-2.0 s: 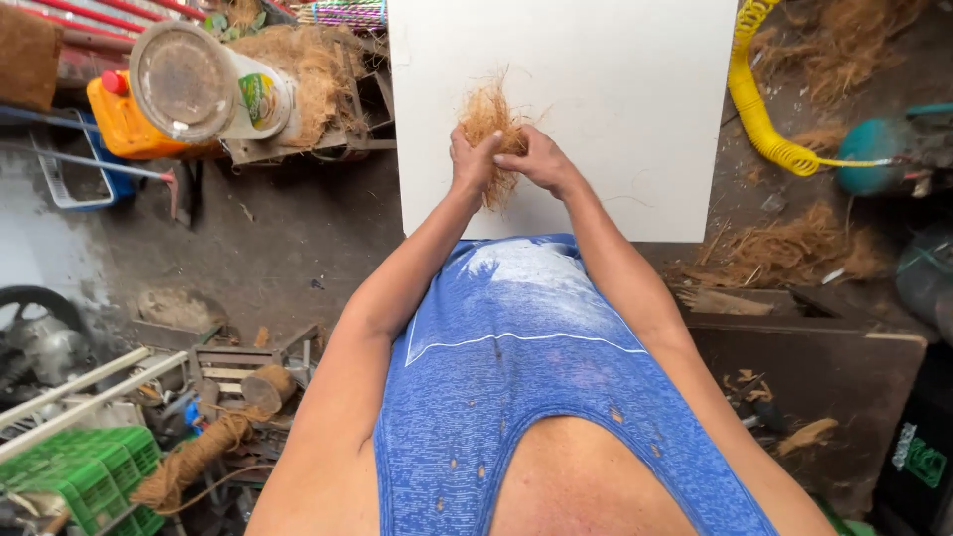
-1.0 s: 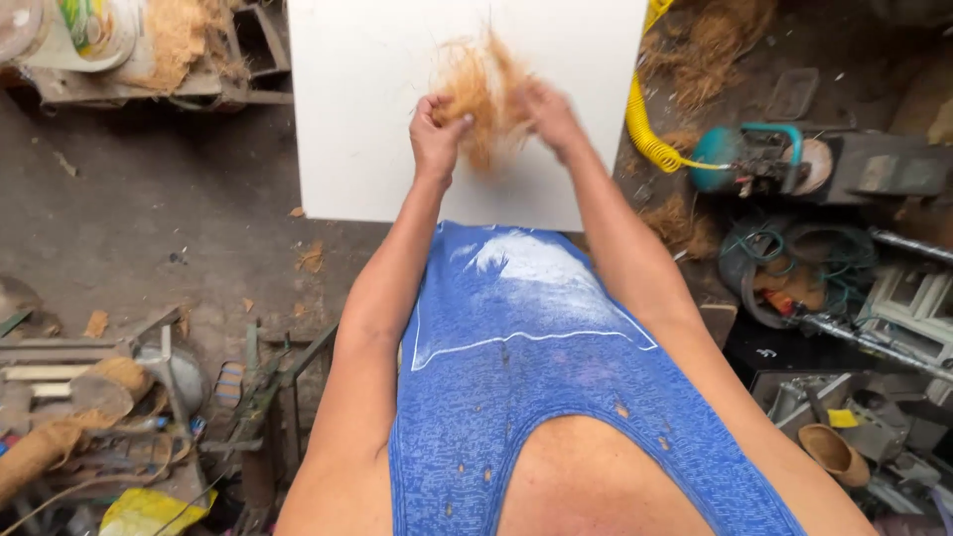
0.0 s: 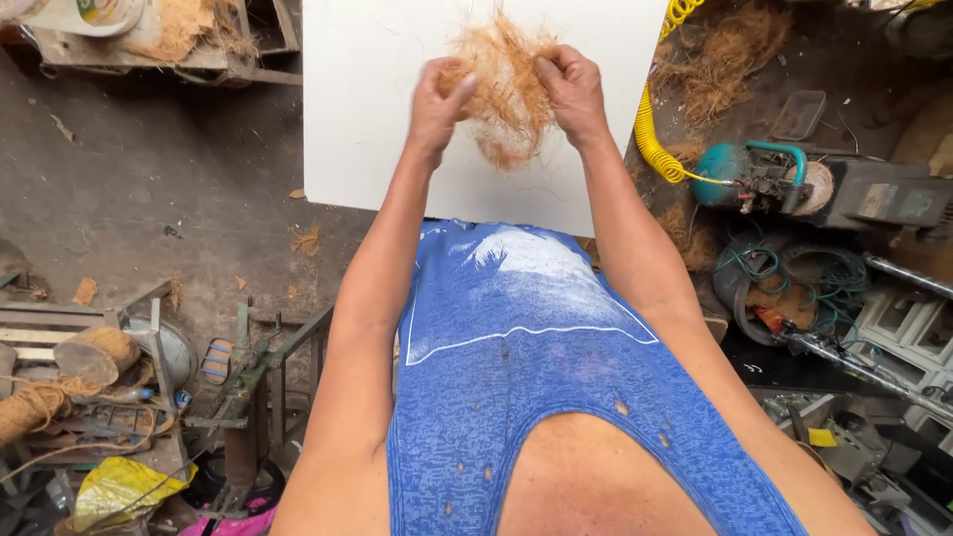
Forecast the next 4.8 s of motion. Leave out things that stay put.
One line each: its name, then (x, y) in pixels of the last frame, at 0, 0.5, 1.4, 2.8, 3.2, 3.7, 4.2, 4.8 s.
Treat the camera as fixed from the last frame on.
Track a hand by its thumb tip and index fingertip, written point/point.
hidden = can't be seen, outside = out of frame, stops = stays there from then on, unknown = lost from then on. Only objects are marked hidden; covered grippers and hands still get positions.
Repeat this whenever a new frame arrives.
small tuft of coconut fiber: (503, 89) (493, 84) (476, 7) (434, 55) (418, 74) (405, 70) stops
left hand: (476, 76)/(465, 64) (453, 78)/(444, 89) outside (388, 50)/(381, 47) (352, 74)/(350, 64) (320, 79)/(286, 27) (544, 276)/(562, 274) (539, 425)/(547, 417)
right hand: (537, 61)/(538, 73) (541, 53)/(541, 64) outside (491, 76)/(503, 66) (484, 97)/(487, 92) (512, 170)/(536, 155) (524, 314)/(527, 311) (497, 449)/(500, 450)

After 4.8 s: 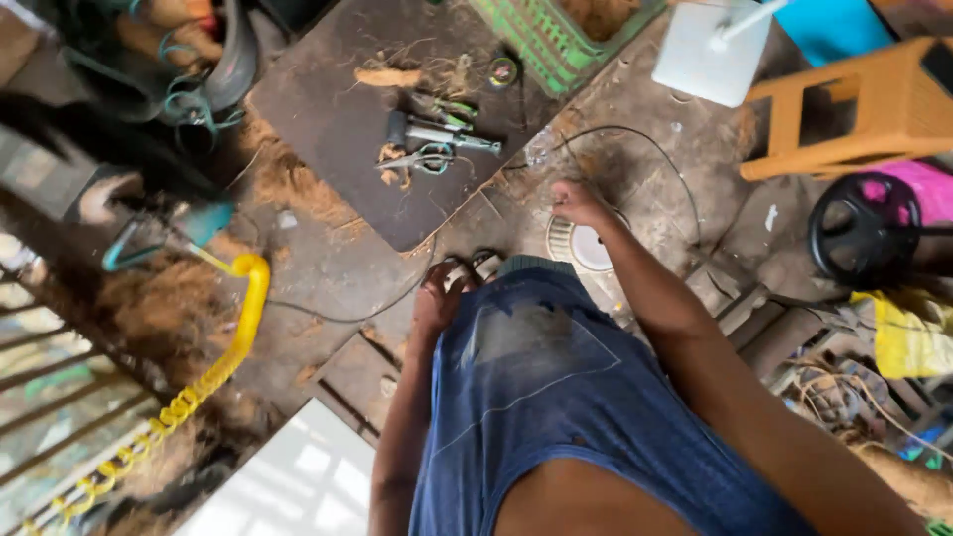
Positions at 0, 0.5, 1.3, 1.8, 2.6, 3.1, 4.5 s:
large bunch of coconut fiber: (599, 15) (599, 15) outside outside outside hidden outside
left hand: (460, 283)/(451, 269) (510, 98)/(495, 71) outside outside outside (436, 203)/(384, 215) outside
right hand: (545, 215)/(547, 199) (604, 98)/(609, 78) outside outside outside unknown

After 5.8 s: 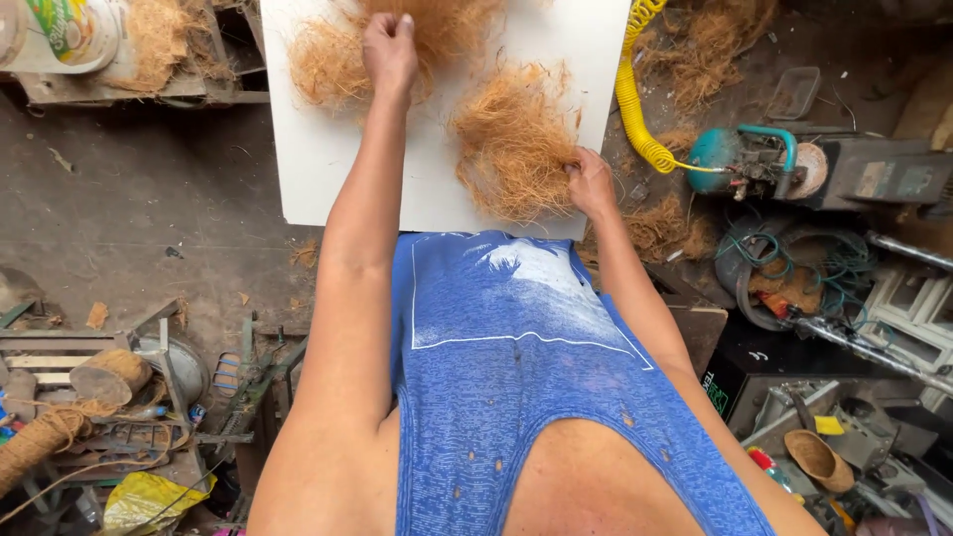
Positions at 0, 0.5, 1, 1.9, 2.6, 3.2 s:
large bunch of coconut fiber: (515, 141) (518, 154) (507, 158) (508, 153) (507, 153) (494, 150)
left hand: (405, 22)/(405, 35) (444, 123)/(410, 99) (468, 180)/(449, 164) (463, 184)/(447, 173) (519, 185)/(521, 193) (534, 183)/(536, 185)
right hand: (570, 166)/(568, 150) (566, 169)/(558, 156) (561, 147)/(565, 165) (580, 141)/(596, 161) (586, 143)/(588, 162) (553, 178)/(556, 174)

